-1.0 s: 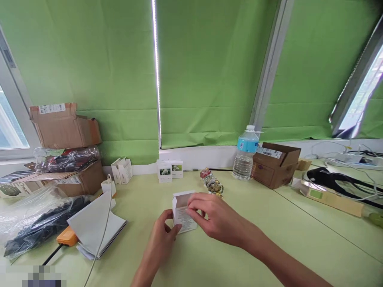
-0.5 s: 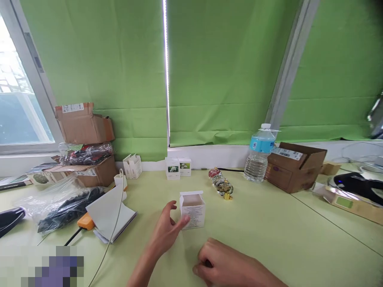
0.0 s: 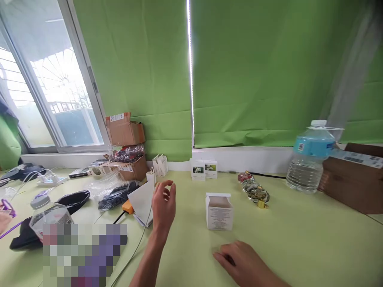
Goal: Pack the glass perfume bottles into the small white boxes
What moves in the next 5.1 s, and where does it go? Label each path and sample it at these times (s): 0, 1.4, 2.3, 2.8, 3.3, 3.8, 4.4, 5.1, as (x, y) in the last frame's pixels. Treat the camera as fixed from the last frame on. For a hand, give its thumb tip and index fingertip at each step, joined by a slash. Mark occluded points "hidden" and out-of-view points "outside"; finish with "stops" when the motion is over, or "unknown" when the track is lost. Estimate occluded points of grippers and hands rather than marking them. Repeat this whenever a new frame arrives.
small white perfume box: (219, 213) (219, 213) (219, 213) (219, 213) (219, 213) (219, 213) (219, 213) (233, 237)
white folded cardboard insert: (142, 199) (130, 186) (179, 201) (206, 206) (217, 215) (222, 222) (246, 196) (240, 202)
left hand: (173, 187)/(174, 186) (129, 191)/(130, 185) (160, 198)/(156, 192) (183, 214)/(190, 215) (208, 217)/(195, 196) (214, 226)/(210, 210) (217, 220)/(214, 200) (223, 231)/(217, 212)
right hand: (216, 253)/(232, 273) (216, 254)/(230, 274) (215, 263)/(213, 252) (236, 224)/(225, 214) (237, 223)/(225, 215) (235, 227)/(226, 221) (261, 197)/(251, 195) (252, 207)/(246, 199)

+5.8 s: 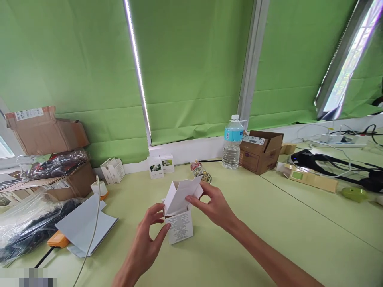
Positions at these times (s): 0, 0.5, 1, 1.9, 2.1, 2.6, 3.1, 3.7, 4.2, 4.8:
small white perfume box: (180, 226) (178, 227) (176, 228) (177, 228) (176, 227) (173, 223) (177, 221) (161, 204) (158, 201) (157, 201)
white folded cardboard insert: (183, 197) (181, 200) (178, 205) (176, 209) (175, 209) (173, 213) (176, 212) (158, 195) (156, 192) (156, 190)
left hand: (167, 225)/(166, 208) (167, 228)/(164, 208) (167, 227)/(164, 208) (167, 227)/(163, 206) (167, 227)/(163, 207) (166, 227)/(160, 205) (173, 234)/(168, 210) (160, 215)/(155, 205) (159, 213)/(151, 203) (147, 207)/(138, 199)
right hand: (188, 197)/(189, 194) (189, 200)/(188, 182) (188, 202)/(183, 191) (191, 205)/(183, 197) (192, 206)/(182, 196) (183, 223)/(178, 213) (190, 209)/(181, 197) (218, 179)/(214, 175) (208, 175)/(207, 172) (213, 188)/(210, 183)

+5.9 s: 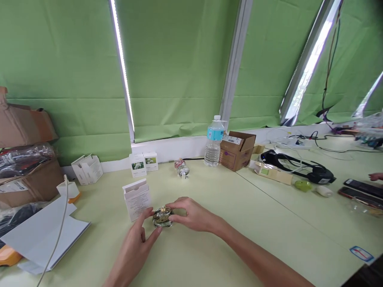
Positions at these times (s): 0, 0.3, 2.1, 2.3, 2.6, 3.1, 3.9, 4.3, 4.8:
clear glass perfume bottle: (162, 218) (162, 219) hidden hidden hidden (155, 257) (158, 239) (157, 241) (154, 237)
small spray nozzle: hidden (190, 188) (190, 195) (190, 197) (191, 197) (188, 191) (171, 214) (164, 224) (162, 222)
left hand: (160, 226)/(154, 212) (162, 228)/(158, 218) unknown
right hand: (172, 217)/(165, 210) (192, 191)/(187, 192) (192, 198)/(192, 201) (192, 199)/(191, 202) (191, 199)/(191, 202) (191, 193)/(188, 194) (173, 216)/(170, 212) (169, 227)/(163, 223) (169, 227)/(159, 225)

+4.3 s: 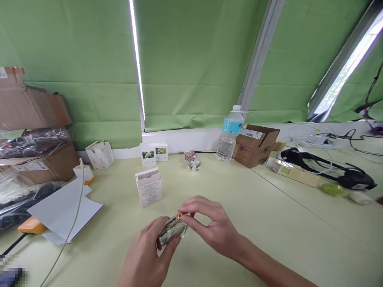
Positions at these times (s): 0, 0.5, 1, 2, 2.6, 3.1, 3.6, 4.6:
clear glass perfume bottle: (172, 231) (168, 226) (168, 227) (170, 226) (169, 221) (171, 220) (179, 223) (176, 226)
gold perfume cap: (201, 204) (201, 204) (201, 204) (201, 204) (201, 204) (200, 204) (187, 205) (179, 214)
small spray nozzle: (180, 215) (177, 213) (177, 215) (179, 216) (176, 205) (172, 205) (182, 211) hidden
left hand: (176, 235)/(178, 234) (170, 229)/(172, 225) (167, 230)/(169, 220) (167, 230)/(170, 220) (172, 224)/(172, 220) (174, 221)/(175, 216) (182, 228)/(182, 222) (182, 230)/(182, 226)
right hand: (184, 219)/(178, 214) (184, 218)/(174, 216) (182, 218)/(186, 225) (178, 219)/(181, 223) (192, 200)/(187, 199) (199, 206)/(195, 205) (189, 206)/(187, 200) (183, 218)/(179, 220)

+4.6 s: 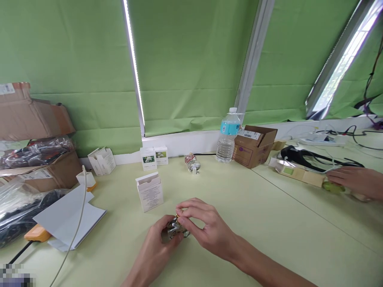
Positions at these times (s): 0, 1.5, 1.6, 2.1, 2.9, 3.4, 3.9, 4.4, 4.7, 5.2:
small white perfume box: (150, 192) (151, 192) (152, 194) (166, 209) (165, 207) (166, 207) (165, 207) (164, 208) (164, 207) (164, 204)
white folded cardboard insert: (148, 181) (150, 186) (152, 188) hidden hidden hidden hidden (159, 198) stops
clear glass perfume bottle: (176, 229) (182, 228) (183, 228) (163, 190) (161, 189) (163, 193) (162, 193) hidden hidden hidden
gold perfume cap: (179, 217) (182, 217) (184, 218) (177, 176) (170, 181) (165, 187) (165, 188) hidden hidden hidden
left hand: (182, 233)/(182, 229) (149, 196)/(152, 193) (149, 199)/(153, 198) (163, 208)/(171, 202) (160, 204)/(157, 191) (161, 205)/(160, 193) (161, 205)/(161, 192) (161, 204)/(161, 192) (161, 204)/(161, 193) (160, 202)/(152, 188)
right hand: (182, 221)/(178, 223) (182, 232)/(186, 228) (182, 232)/(186, 228) (168, 192)/(170, 185) (167, 194)/(173, 189) (163, 196)/(171, 197) (162, 194)/(161, 193) (163, 193)/(160, 196) (164, 196)/(165, 204) (169, 199)/(165, 201)

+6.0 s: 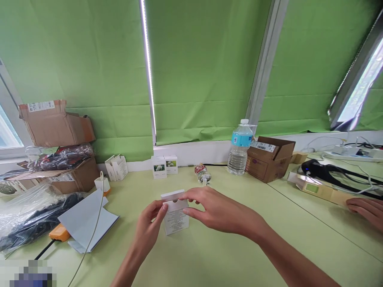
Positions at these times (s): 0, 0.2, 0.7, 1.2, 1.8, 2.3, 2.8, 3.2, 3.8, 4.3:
left hand: (167, 207)/(173, 205) (166, 205)/(167, 200) (167, 206)/(169, 201) (166, 207)/(169, 204) (169, 210)/(172, 204) (168, 209)/(172, 203) (169, 210)/(172, 203) (168, 210)/(172, 205) (169, 204)/(176, 209) (179, 221)/(176, 201)
right hand: (187, 211)/(179, 200) (186, 212)/(180, 202) (188, 212)/(183, 209) (185, 203)/(186, 208) (184, 202)/(190, 209) (184, 201)/(191, 209) (184, 203)/(192, 210) (183, 204)/(191, 214) (179, 210)/(186, 217) (175, 228)/(175, 204)

